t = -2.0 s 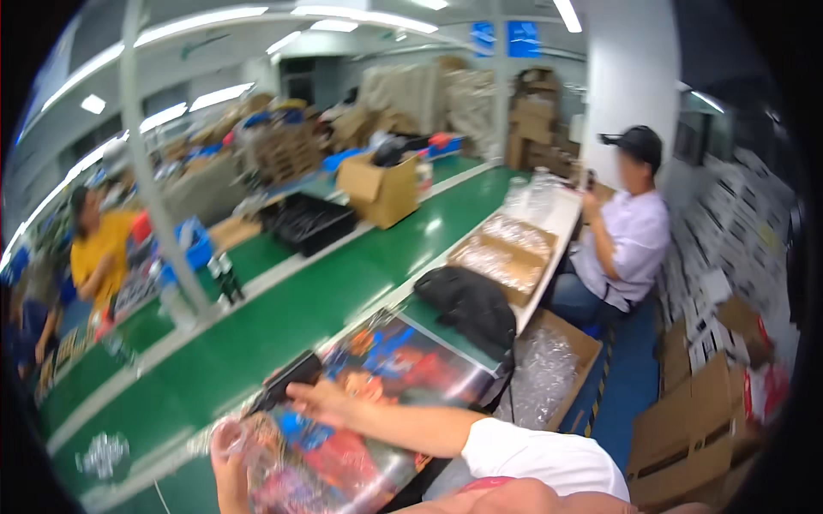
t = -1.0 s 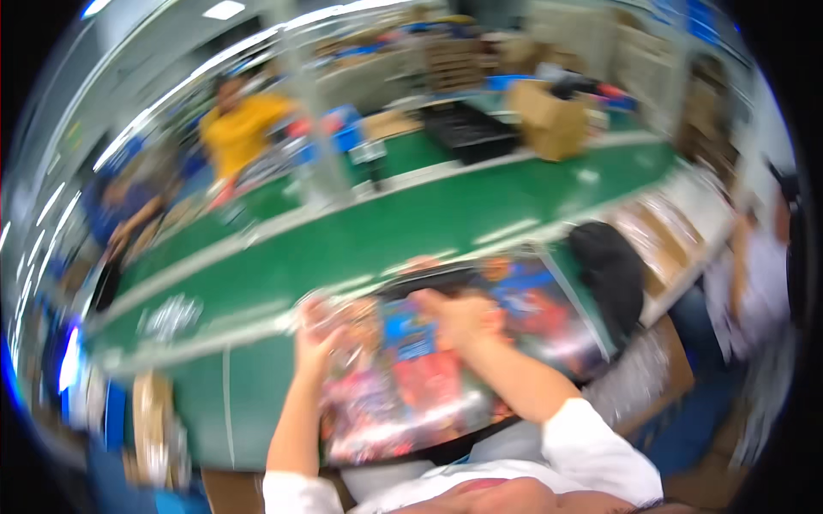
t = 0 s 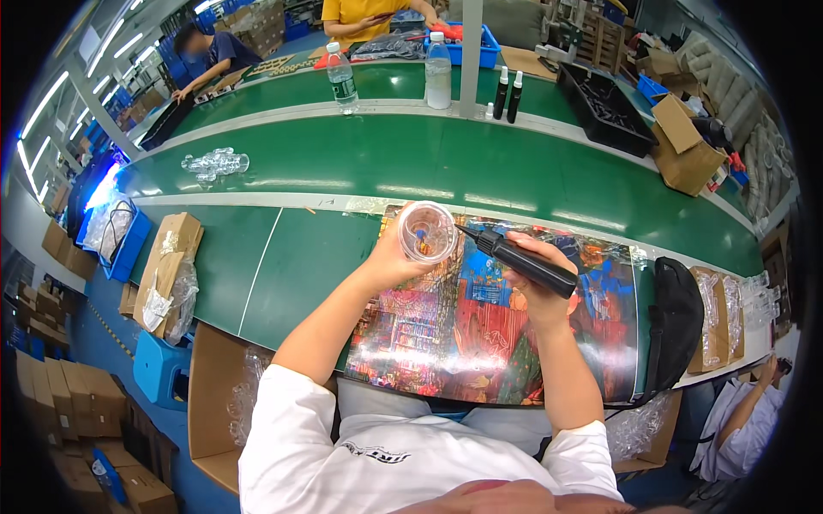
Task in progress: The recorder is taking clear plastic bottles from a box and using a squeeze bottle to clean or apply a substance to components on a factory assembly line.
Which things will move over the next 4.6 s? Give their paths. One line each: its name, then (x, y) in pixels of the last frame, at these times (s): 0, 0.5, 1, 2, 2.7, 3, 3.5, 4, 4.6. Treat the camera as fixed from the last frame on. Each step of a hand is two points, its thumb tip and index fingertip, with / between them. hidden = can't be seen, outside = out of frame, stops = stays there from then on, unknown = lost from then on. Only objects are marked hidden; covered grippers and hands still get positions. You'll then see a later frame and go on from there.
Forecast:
clear plastic flared leg piece: (427, 235) (427, 234) (426, 227) (427, 228) (438, 224) (441, 221) (439, 225) (437, 223) hidden
left hand: (440, 264)/(436, 214) (440, 262)/(437, 215) (442, 255)/(431, 208) (441, 248)/(430, 213) (440, 247)/(433, 198) (444, 249)/(432, 195) (450, 258)/(434, 196) (450, 257)/(431, 196) unknown

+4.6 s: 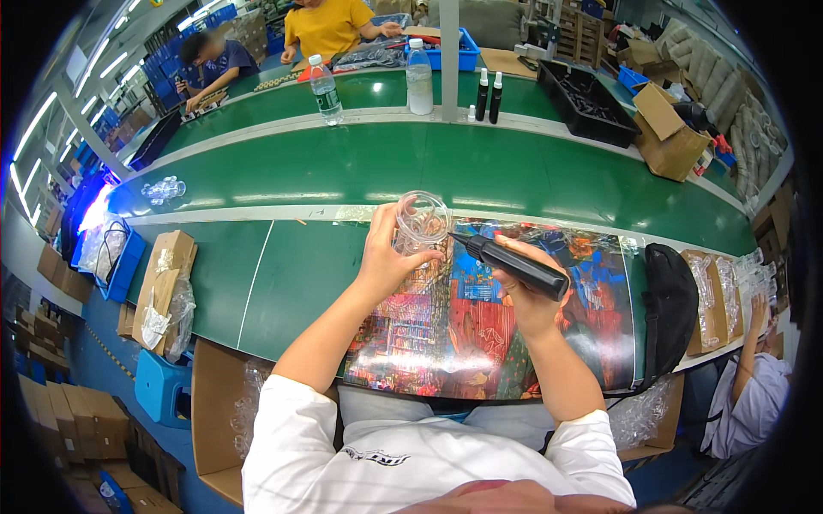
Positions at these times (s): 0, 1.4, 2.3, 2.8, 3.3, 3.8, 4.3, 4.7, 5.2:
black squeeze bottle: (517, 266) (519, 265) (520, 263) (541, 230) (523, 248) (521, 251) (517, 261) (517, 261) (514, 268)
right hand: (491, 273)/(506, 239) (493, 273)/(508, 241) (494, 271)/(508, 237) (529, 237)/(535, 218) (501, 257)/(517, 226) (497, 261)/(512, 230) (492, 268)/(509, 236) (493, 268)/(510, 236) (488, 273)/(506, 241)

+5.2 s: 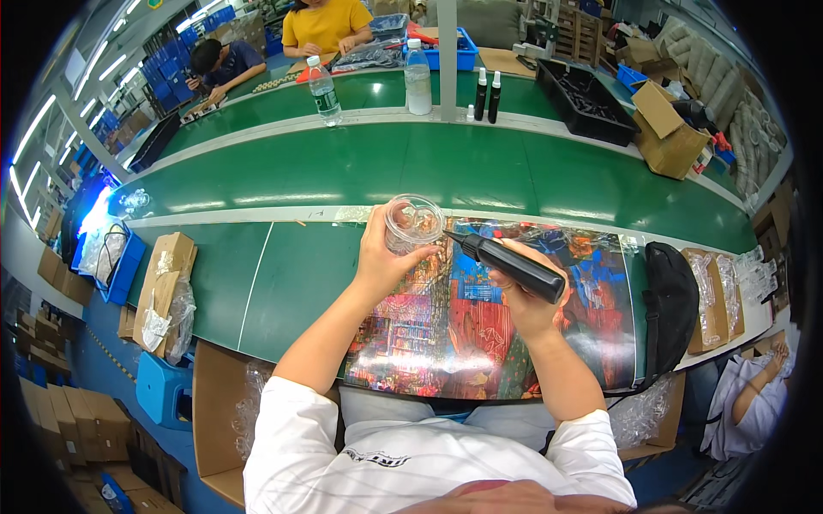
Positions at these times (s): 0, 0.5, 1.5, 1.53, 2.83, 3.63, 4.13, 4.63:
black squeeze bottle: (513, 267) (508, 272) (503, 283) (503, 284) (513, 229) (492, 250) (482, 261) (482, 261)
clear plastic flared leg piece: (413, 225) (409, 228) (410, 229) (410, 229) (410, 232) (408, 253) (644, 165) (703, 218)
left hand: (434, 251)/(404, 206) (433, 249)/(403, 213) (432, 252)/(404, 217) (431, 252)/(405, 217) (436, 252)/(406, 220) (406, 264)/(421, 219) (386, 218)/(399, 208) (369, 221)/(374, 221)
right hand: (487, 273)/(505, 240) (481, 279)/(499, 245) (474, 289)/(492, 256) (474, 290)/(491, 257) (520, 222)/(510, 227) (421, 312)/(426, 255) (628, 164)/(625, 169) (704, 200)/(699, 207)

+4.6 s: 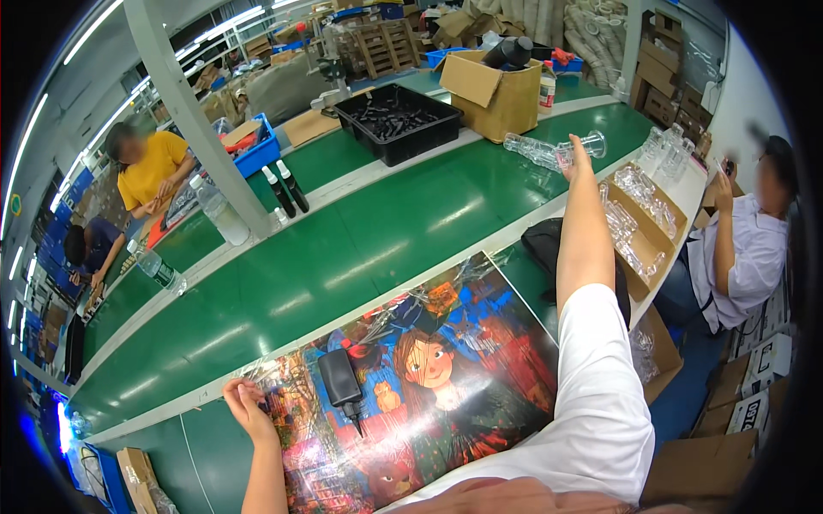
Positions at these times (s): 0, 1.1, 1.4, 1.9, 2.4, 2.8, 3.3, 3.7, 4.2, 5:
clear plastic flared leg piece: (579, 149) (369, 236) (329, 356) (339, 417) (336, 428) (338, 428) (341, 431) (340, 440) (342, 456) (341, 462)
clear plastic nutcracker body: (535, 152) (247, 299) (174, 386) (152, 450) (193, 421) (198, 419) (203, 420) (197, 432) (202, 449) (202, 456)
left hand: (238, 387)/(243, 382) (253, 320)/(263, 297) (165, 330)/(177, 301) (140, 360)/(160, 326) (161, 376)/(176, 333) (168, 373)/(185, 331) (173, 376)/(194, 327) (156, 400)/(180, 333) (149, 414)/(154, 343) (150, 424)/(146, 354)
right hand: (569, 132)/(568, 141) (361, 248)/(343, 240) (317, 397)/(306, 345) (330, 427)/(318, 392) (326, 429)/(318, 405) (327, 430)/(318, 403) (329, 433)/(318, 404) (328, 441)/(316, 416) (338, 478)/(314, 437) (332, 480)/(314, 443)

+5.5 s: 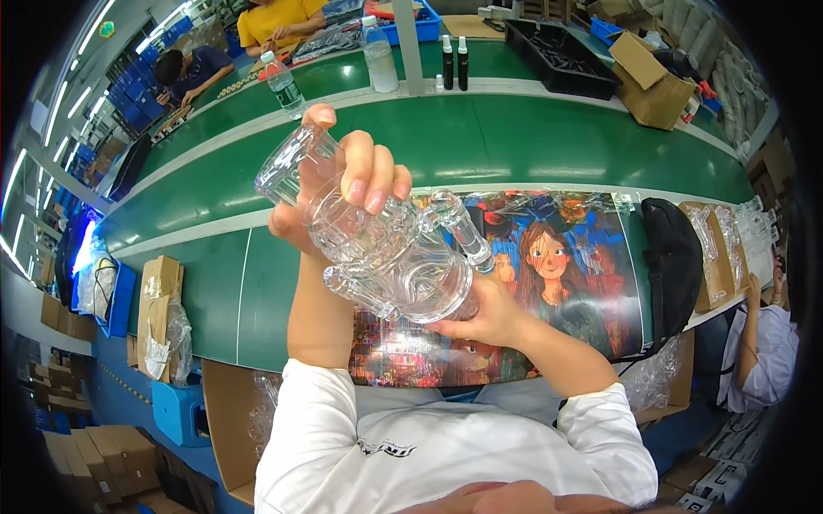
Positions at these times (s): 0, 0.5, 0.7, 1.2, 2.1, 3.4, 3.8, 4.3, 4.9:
clear plastic flared leg piece: (450, 308) (458, 307) (470, 292) (476, 308) (477, 308) (517, 297) stops
clear plastic nutcracker body: (373, 231) (395, 204) (396, 181) (408, 182) (412, 181) (442, 154) stops
left hand: (261, 233)/(327, 106) (312, 122)/(355, 89) (324, 115)/(346, 95) (360, 124)/(363, 99) (367, 128)/(373, 105) (335, 125)/(350, 84) (338, 127)/(350, 86) (336, 127)/(348, 86) (397, 162)/(353, 84)
right hand: (436, 330)/(435, 284) (443, 316)/(430, 267) (449, 288)/(452, 235) (484, 279)/(424, 266) (482, 276)/(427, 261) (529, 242)/(473, 258) (532, 241)/(466, 260) (534, 243)/(458, 261) (538, 244)/(457, 262)

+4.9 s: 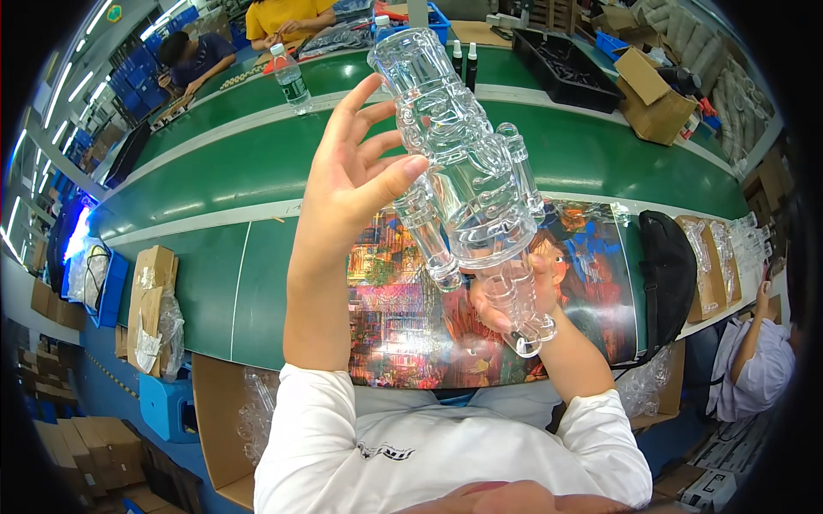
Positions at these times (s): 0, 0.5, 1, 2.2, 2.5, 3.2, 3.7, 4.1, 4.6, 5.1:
black squeeze bottle: hidden hidden hidden (471, 242) (471, 242) (475, 245) (471, 267) (511, 208) (514, 206) (526, 209)
clear plastic flared leg piece: (514, 303) (514, 303) (476, 306) (321, 156) (318, 149) (311, 140) stops
clear plastic nutcracker body: (457, 159) (456, 159) (412, 170) (393, 142) (391, 145) (368, 140) stops
clear plastic flared leg piece: hidden hidden hidden hidden hidden hidden (263, 371) (266, 372) (253, 387) (260, 307)
left hand: (424, 161)/(378, 81) (421, 162)/(381, 82) (383, 134)/(363, 91) (419, 150)/(434, 121) (413, 152)/(425, 132) (174, 365)/(173, 362) (265, 380)/(256, 377) (264, 371)/(259, 367) (253, 404)/(254, 403) (296, 335)/(283, 284)
right hand: (545, 250)/(467, 264) (543, 251)/(469, 262) (491, 288)/(452, 246) (502, 223)/(503, 199) (489, 227)/(496, 204) (476, 247)/(491, 214) (478, 261)/(476, 243) (526, 199)/(507, 194) (534, 197)/(514, 199) (543, 195)/(515, 201)

